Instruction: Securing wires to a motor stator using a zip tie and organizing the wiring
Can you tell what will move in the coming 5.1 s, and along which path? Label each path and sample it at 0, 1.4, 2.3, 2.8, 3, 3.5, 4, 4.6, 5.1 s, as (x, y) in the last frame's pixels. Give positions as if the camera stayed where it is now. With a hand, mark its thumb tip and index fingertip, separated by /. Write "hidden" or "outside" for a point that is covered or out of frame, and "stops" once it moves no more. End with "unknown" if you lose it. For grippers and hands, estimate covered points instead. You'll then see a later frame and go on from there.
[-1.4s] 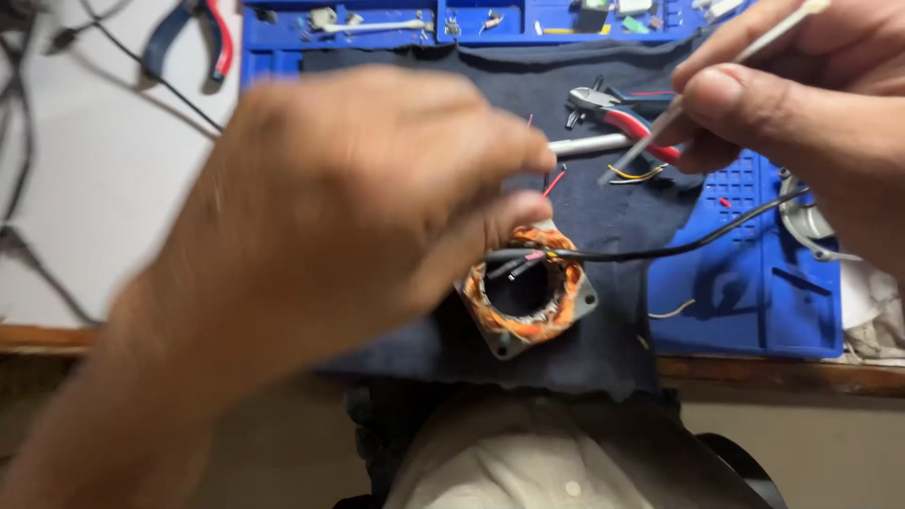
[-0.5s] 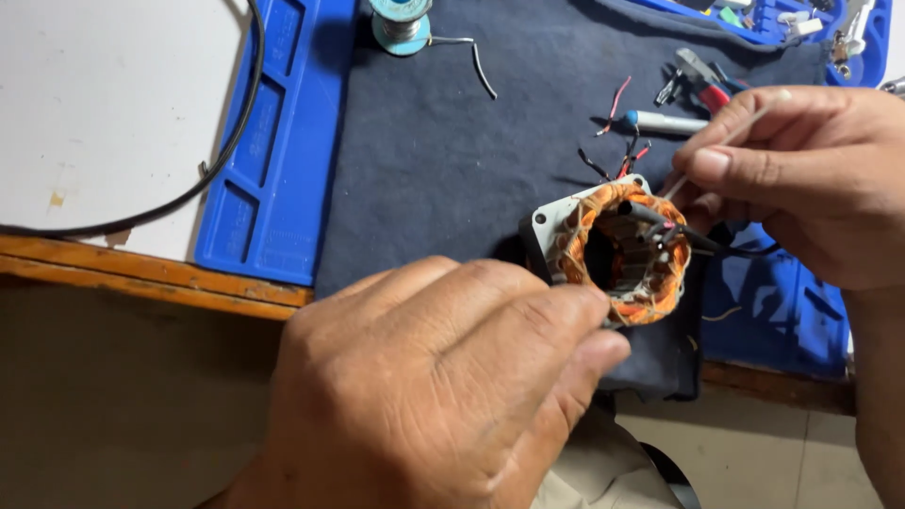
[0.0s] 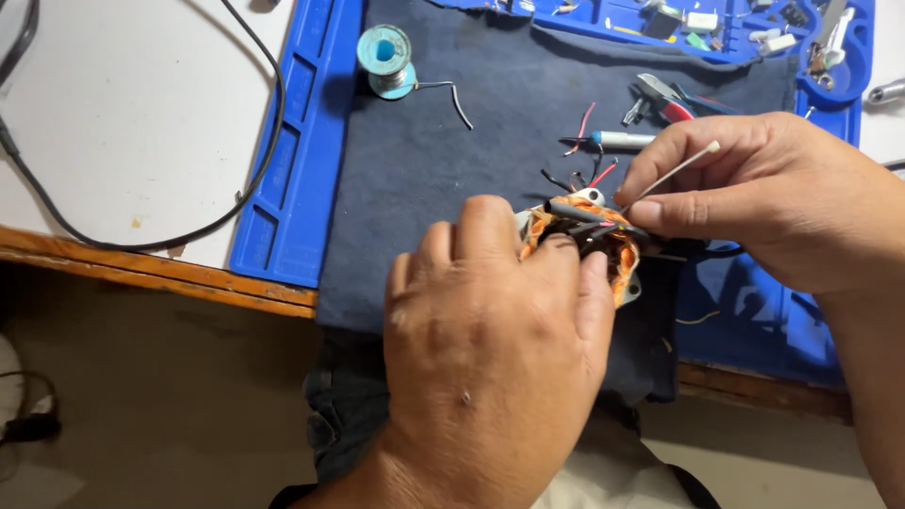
motor stator with copper windings and lead wires: (583, 252) (578, 254) (581, 260) (626, 256) (609, 257) (606, 254) (614, 239) (598, 269) (619, 256)
white zip tie: (667, 175) (637, 221) (643, 217) (662, 202) (642, 187) stops
black power cable: (700, 253) (700, 253) (700, 253) (700, 253) (700, 253) (665, 289) (649, 289) (645, 264) (665, 259)
left hand: (605, 263)/(555, 287) (545, 257)/(556, 237) (569, 287)/(565, 262) (666, 205)/(618, 222) (631, 216)/(598, 222) (628, 182)/(599, 204) (628, 190)/(621, 196) (619, 207)/(621, 203) (650, 189)/(624, 193)
right hand: (636, 219)/(626, 208) (650, 207)/(630, 194) (635, 198)/(606, 210) (656, 217)/(632, 205) (665, 225)/(639, 186) (701, 312)/(700, 307) (682, 311)/(689, 290) (655, 292)/(656, 280) (650, 289)/(655, 275)

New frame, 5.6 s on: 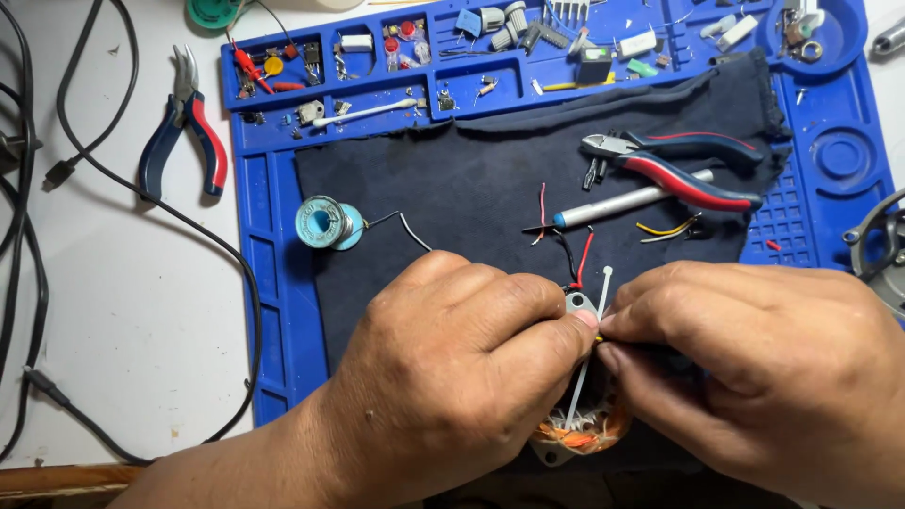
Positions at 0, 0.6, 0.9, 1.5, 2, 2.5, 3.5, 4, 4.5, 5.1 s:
motor stator with copper windings and lead wires: (580, 396) (590, 381) (605, 372) (605, 378) (601, 386) (598, 386) (611, 369) (611, 369) (610, 376) (608, 378)
left hand: (582, 333)/(579, 336) (593, 313)/(566, 344) (602, 329)/(589, 322) (599, 327)/(581, 335) (589, 332)/(587, 327) (580, 325)/(552, 364) (579, 320)/(572, 355) (577, 331)/(570, 363) (596, 332)/(599, 332) (592, 323)/(602, 323)
right hand: (603, 353)/(612, 335) (607, 348)/(607, 332) (674, 283)/(633, 244) (586, 303)/(576, 306) (613, 320)/(585, 299) (609, 330)/(583, 320) unknown

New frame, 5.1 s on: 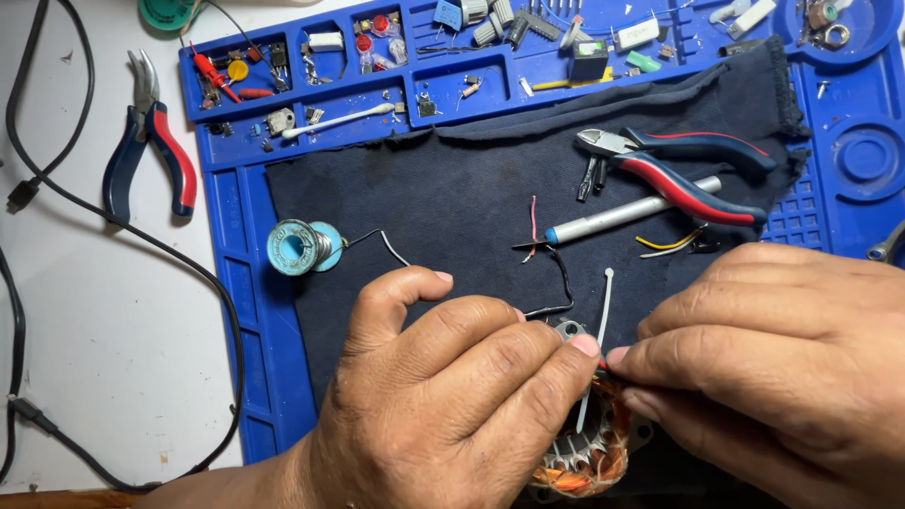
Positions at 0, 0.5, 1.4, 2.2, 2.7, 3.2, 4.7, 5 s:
motor stator with copper windings and lead wires: (588, 424) (588, 424) (599, 415) (587, 434) (592, 431) (597, 431) (587, 435) (578, 444)
silver craft knife with blue collar: (617, 215) (617, 215) (617, 215) (617, 215) (547, 227) (563, 207) (609, 210) (609, 210)
left hand: (571, 366)/(584, 357) (570, 366)/(582, 362) (575, 379)/(588, 375) (576, 368)/(577, 380) (587, 360)/(574, 384) (588, 358)/(578, 383) (575, 371)/(576, 383) (566, 379)/(581, 381)
right hand: (624, 399)/(613, 367) (620, 407)/(622, 386) (636, 332)/(588, 301) (616, 282)/(577, 274) (595, 278)/(601, 285) (605, 280)/(609, 277) unknown

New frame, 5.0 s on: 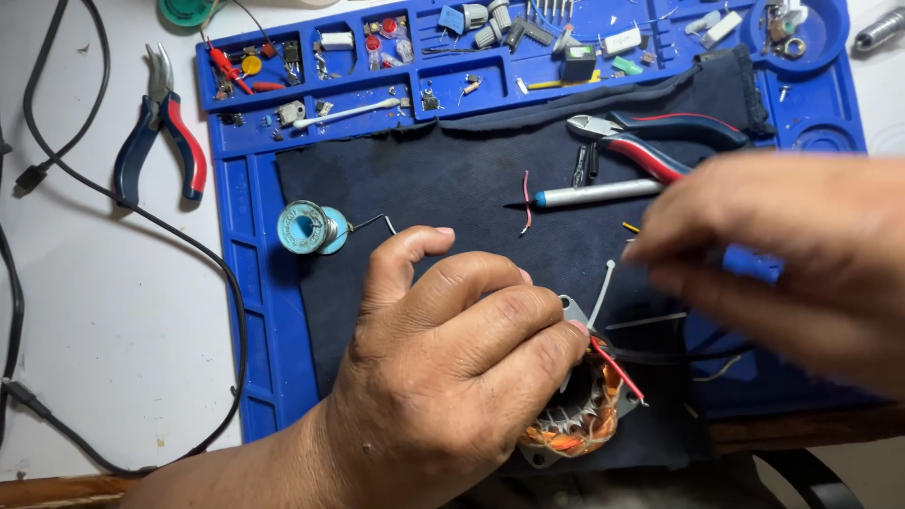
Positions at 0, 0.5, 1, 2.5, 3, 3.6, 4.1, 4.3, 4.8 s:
motor stator with copper windings and lead wires: (574, 390) (572, 392) (565, 397) (560, 404) (564, 400) (574, 400) (595, 389) (580, 344) (595, 361)
white zip tie: (593, 317) (590, 313) (583, 330) (598, 311) (610, 323) (623, 317) (599, 307) (589, 290) (588, 284)
left hand: (563, 330)/(575, 335) (574, 327)/(576, 342) (566, 325)/(574, 340) (576, 326)/(563, 346) (578, 327)/(562, 342) (598, 334)/(543, 334) (594, 402)/(543, 429) (545, 338)/(508, 331) (568, 386)/(548, 389)
right hand: (651, 282)/(625, 266) (624, 286)/(592, 265) (603, 319)/(589, 302) (633, 326)/(625, 292) (629, 346)/(610, 309) (623, 328)/(627, 306) (599, 318)/(602, 314) (604, 317)/(613, 316) (601, 306)/(589, 286)

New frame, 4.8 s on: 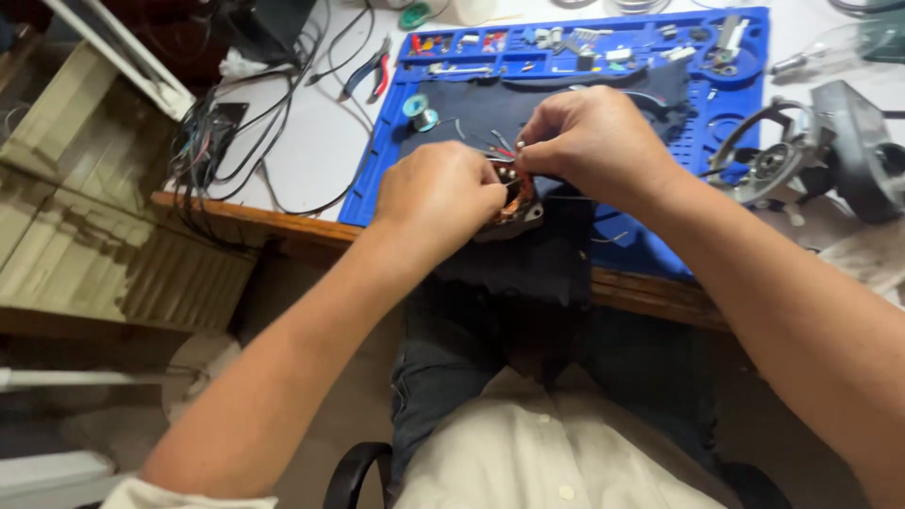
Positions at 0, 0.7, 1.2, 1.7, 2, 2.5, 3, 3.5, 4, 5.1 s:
motor stator with copper windings and lead wires: (512, 198) (488, 171) (478, 163) (482, 168) (483, 169) (482, 169) (478, 164) (476, 164) (474, 164) (477, 171)
left hand: (488, 196)/(484, 212) (493, 154)/(495, 159) (499, 155)/(496, 150) (502, 160)/(501, 156) (505, 164)/(502, 156) (502, 164)/(503, 157) (482, 157)/(501, 153) (490, 156)/(493, 153) (487, 155)/(492, 158) (490, 164)/(502, 160)
right hand: (524, 166)/(523, 158) (528, 172)/(523, 173) (533, 181)/(529, 176) (535, 182)/(530, 176) (533, 180)/(527, 177) (530, 179)/(526, 178) (527, 172)/(521, 176) (524, 173)/(522, 177) (529, 176)/(524, 174) (530, 179)/(528, 180)

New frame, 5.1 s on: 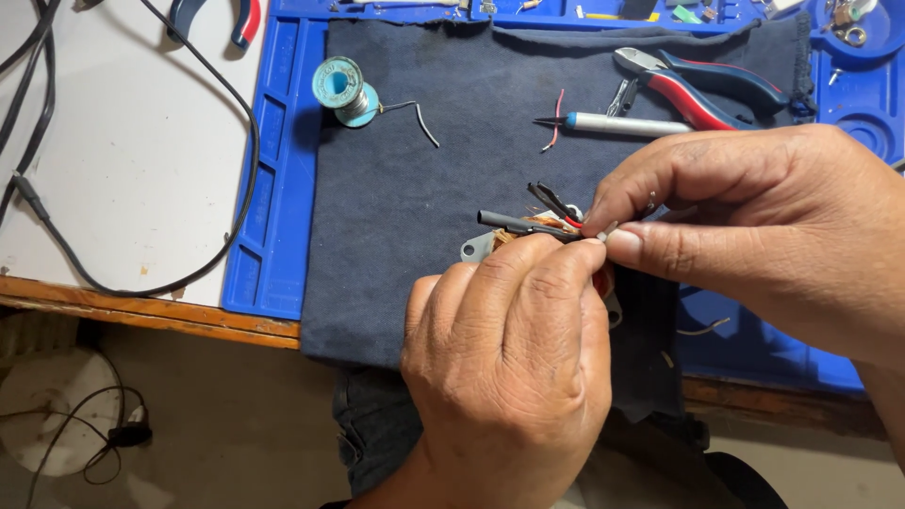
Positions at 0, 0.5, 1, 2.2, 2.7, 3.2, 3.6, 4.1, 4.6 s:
motor stator with copper windings and lead wires: (540, 266) (542, 266) (546, 266) (583, 283) (552, 302) (549, 281) (546, 296) (539, 303) (527, 293)
white zip tie: (604, 235) (603, 241) hidden (622, 237) (607, 257) stops
black power cable: hidden hidden hidden (669, 252) (669, 252) (667, 238) (643, 242) (660, 271) (661, 275)
left hand: (572, 255)/(593, 246) (554, 263)/(580, 278) (596, 253)/(595, 230) (571, 246)/(594, 227) (547, 300)/(583, 229) (550, 253)/(543, 248) (552, 236)/(523, 259) (510, 289)/(540, 279) (486, 265)/(548, 262)
right hand: (605, 244)/(593, 239) (593, 257)/(586, 243) (616, 229)/(610, 234) (666, 236)/(613, 211) (639, 310)/(623, 270) (634, 311)/(618, 282) (633, 322)/(626, 280) (656, 320)/(634, 298) (656, 319)/(633, 294)

